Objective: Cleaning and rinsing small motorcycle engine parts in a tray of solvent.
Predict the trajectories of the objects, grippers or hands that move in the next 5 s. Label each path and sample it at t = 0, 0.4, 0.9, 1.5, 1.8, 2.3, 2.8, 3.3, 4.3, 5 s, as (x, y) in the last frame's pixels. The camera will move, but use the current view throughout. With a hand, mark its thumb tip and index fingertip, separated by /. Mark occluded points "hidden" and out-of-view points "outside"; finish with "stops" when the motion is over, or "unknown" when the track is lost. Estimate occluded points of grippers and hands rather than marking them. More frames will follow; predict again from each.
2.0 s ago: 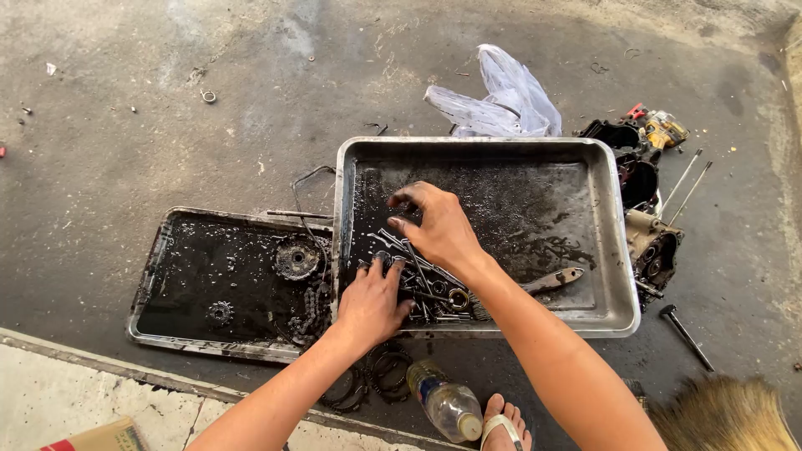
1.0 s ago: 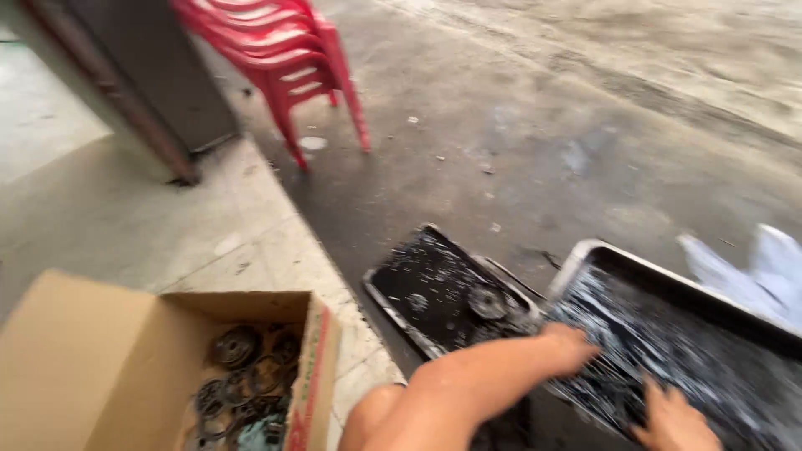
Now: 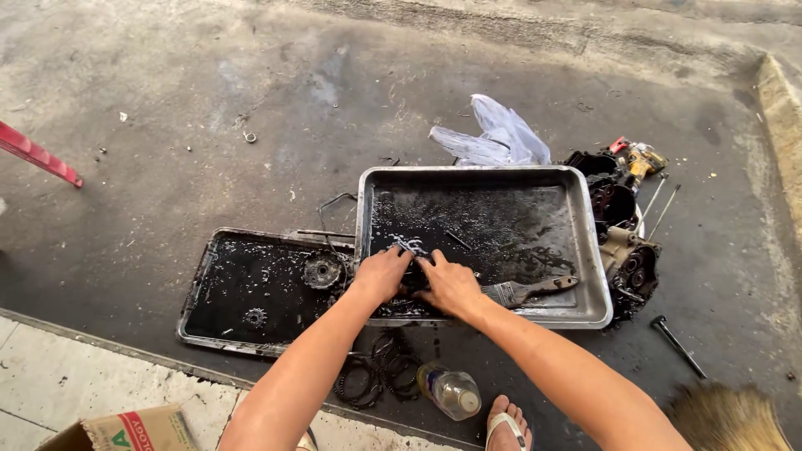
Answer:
dirty paintbrush: (526, 291) (526, 291) (526, 291) (526, 291) (520, 304) (527, 304) (484, 297) (465, 302) (455, 280) (456, 267)
bunch of bolts and small metal parts: (411, 269) (414, 275) (416, 258) (425, 270) (419, 265) (438, 283) stops
small metal gear: hidden hidden hidden hidden hidden (405, 267) (407, 264) (416, 274) (426, 262) (414, 264)
left hand: (394, 285)/(405, 256) (392, 312)/(406, 263) (399, 276)/(401, 255) (404, 274)/(405, 265) (443, 301)/(452, 301) (402, 281)/(413, 259) (418, 255)/(426, 262) (415, 246)/(430, 265) (408, 226)/(439, 259) (403, 228)/(423, 255)
right hand: (421, 293)/(422, 259) (433, 308)/(431, 254) (450, 291)/(437, 256) (457, 269)/(453, 244) (546, 292)/(538, 283) (560, 308)/(554, 290) (483, 305)/(481, 290) (470, 310)/(466, 304) (438, 290)/(440, 284) (453, 283)/(452, 272)

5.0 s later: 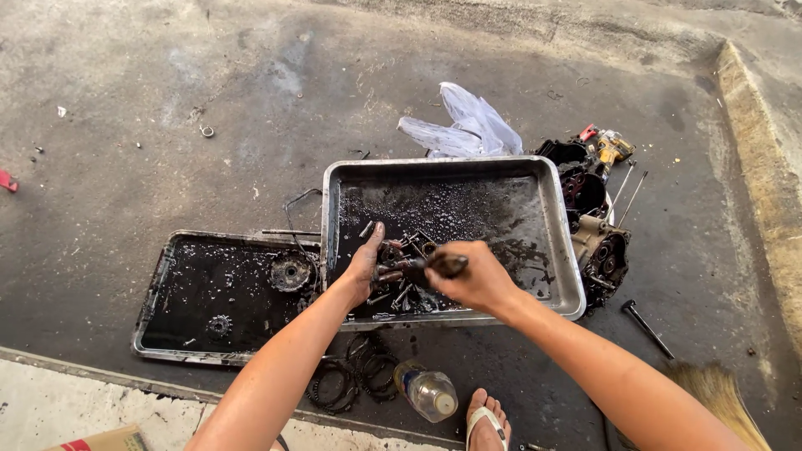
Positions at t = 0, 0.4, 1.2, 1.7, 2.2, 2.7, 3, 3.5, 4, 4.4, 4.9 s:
dirty paintbrush: (430, 264) (430, 260) (443, 264) (430, 275) (425, 287) (434, 268) (437, 270) (446, 300) (441, 256) (466, 240) (486, 238)
bunch of bolts and small metal parts: (409, 283) (409, 283) (409, 283) (409, 283) (409, 283) (409, 283) (409, 283) (409, 283) (409, 283) (409, 283) (399, 263)
small metal gear: (390, 257) (387, 258) (392, 260) (387, 251) (389, 256) (393, 261) (393, 261) (373, 247) (386, 256) (385, 245) hidden
left hand: (377, 221)/(399, 247) (364, 212)/(402, 240) (389, 233)/(408, 244) (366, 214)/(398, 245) (370, 212)/(393, 239) (392, 290)/(409, 255) (380, 288)/(405, 259) (376, 269)/(382, 245) (392, 276)/(395, 260) (390, 260)/(392, 240) (390, 315)/(386, 257)
right hand: (430, 277)/(428, 265) (423, 269)/(424, 262) (432, 269)/(432, 261) (414, 280)/(416, 277) (419, 295)/(417, 287) (423, 282)/(422, 271) (434, 283)/(430, 275) (440, 314)/(437, 306) (438, 264)/(440, 259) (455, 242)/(462, 236) (414, 293)/(424, 235)

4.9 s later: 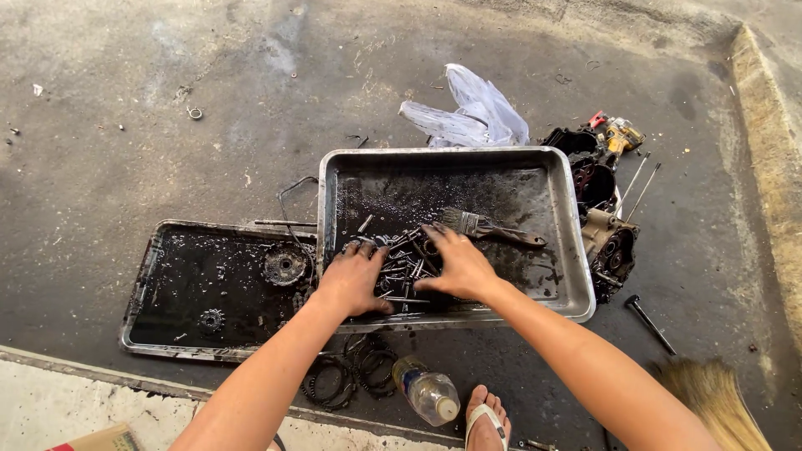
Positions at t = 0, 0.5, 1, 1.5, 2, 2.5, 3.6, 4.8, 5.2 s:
bunch of bolts and small metal parts: (401, 266) (378, 264) (380, 266) (401, 276) (406, 273) (386, 278) (350, 269) (331, 253) (326, 250)
left hand: (389, 310)/(385, 249) (358, 285)/(371, 228) (366, 287)/(373, 260) (394, 284)/(392, 271) (372, 231)/(395, 246) (373, 229)/(372, 243) (355, 231)/(356, 235) (349, 219)/(350, 226) (348, 216)/(349, 225)
right hand: (414, 286)/(424, 226) (404, 308)/(386, 247) (404, 289)/(388, 251) (412, 265)/(405, 256) (394, 255)/(396, 243) (420, 313)/(415, 248) (386, 302)/(377, 242) (376, 314)/(360, 280) (411, 304)/(387, 284)

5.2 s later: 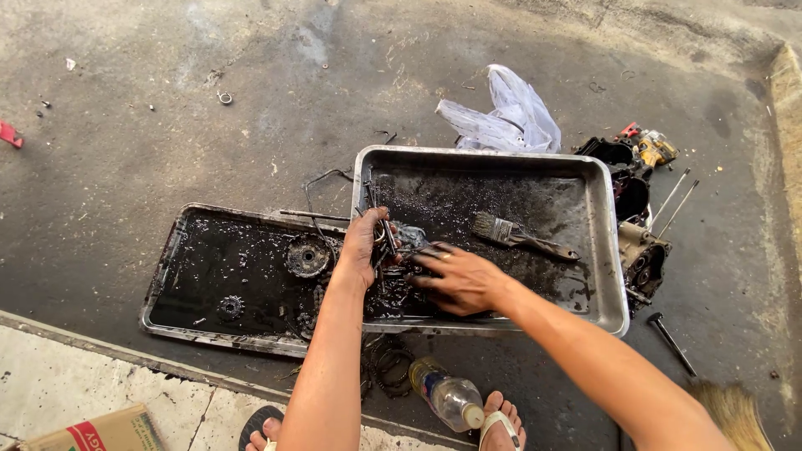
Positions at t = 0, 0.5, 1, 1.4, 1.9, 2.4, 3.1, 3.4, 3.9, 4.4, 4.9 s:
bunch of bolts and small metal parts: (383, 243) (384, 244) (386, 244) (386, 244) (385, 249) (402, 254) (388, 254) (385, 248) (386, 251) (408, 255) (396, 254)
left hand: (383, 209)/(382, 217) (383, 210)/(382, 217) (385, 212)/(385, 220) (384, 210)/(387, 217) (378, 215)/(383, 225) (394, 222)/(406, 234) (378, 222)/(392, 226) (376, 216)/(390, 219) (374, 220)/(386, 223) (402, 229)/(411, 233) (383, 224)/(397, 229)
right hand: (437, 303)/(414, 281) (394, 309)/(382, 282) (422, 293)/(425, 247) (403, 273)/(406, 256) (435, 264)/(434, 260) (400, 243)/(407, 244) (418, 304)/(412, 251) (400, 300)/(402, 276) (407, 281)/(406, 272) (418, 227)/(416, 222) (452, 239)/(452, 229)

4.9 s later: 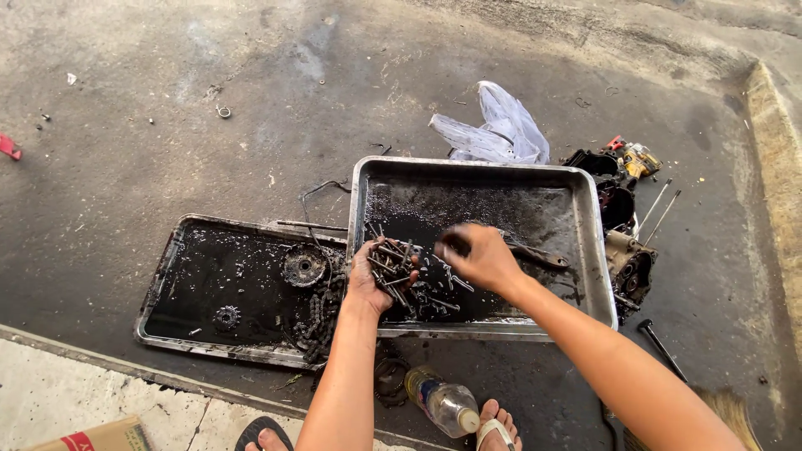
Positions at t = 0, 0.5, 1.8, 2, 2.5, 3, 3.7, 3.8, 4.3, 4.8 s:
plastic bottle of yellow solvent: (444, 402) (444, 402) (444, 402) (444, 402) (444, 402) (444, 402) (531, 400) (576, 389) (677, 293) (659, 309)
bunch of bolts and small metal parts: (390, 264) (387, 265) (406, 270) (407, 270) (415, 275) (413, 279) (417, 278) (420, 274) (430, 255) (428, 255)
left hand: (377, 236)/(390, 240) (373, 235)/(386, 239) (387, 241)/(399, 244) (388, 244)/(399, 245) (397, 248)/(408, 249) (397, 250)/(407, 254) (395, 252)/(412, 250) (399, 249)/(423, 248) (408, 235)/(419, 239) (407, 235)/(418, 238)
right hand: (442, 249)/(442, 240) (450, 309)/(442, 292) (497, 370)/(499, 372) (502, 386)/(487, 411) (456, 334)/(458, 324) (484, 367)/(481, 385) (553, 410)/(534, 392) (585, 390)/(562, 369) (632, 292)/(659, 285) (582, 322)/(635, 287)

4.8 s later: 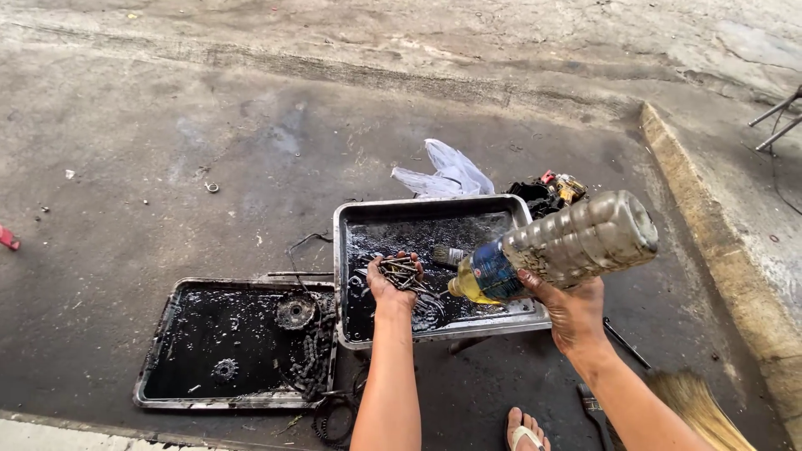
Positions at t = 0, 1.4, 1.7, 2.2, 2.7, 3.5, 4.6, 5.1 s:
plastic bottle of yellow solvent: (554, 249) (538, 244) (538, 239) (523, 216) (495, 209) (507, 210) stops
bunch of bolts and small metal parts: (399, 272) (416, 275) (415, 275) (426, 278) (433, 283) (419, 279) stops
left hand: (378, 256)/(389, 258) (397, 256)/(407, 259) (401, 257)/(412, 260) (409, 251)/(419, 256) (417, 258)/(425, 263) (400, 253)/(412, 257) stops
right hand: (511, 276)/(543, 245) (505, 286)/(529, 237) (504, 280)/(531, 231) (486, 251)/(518, 206) (452, 232)/(478, 212) (475, 245)/(502, 204) (461, 249)/(480, 223) (471, 255)/(506, 202)

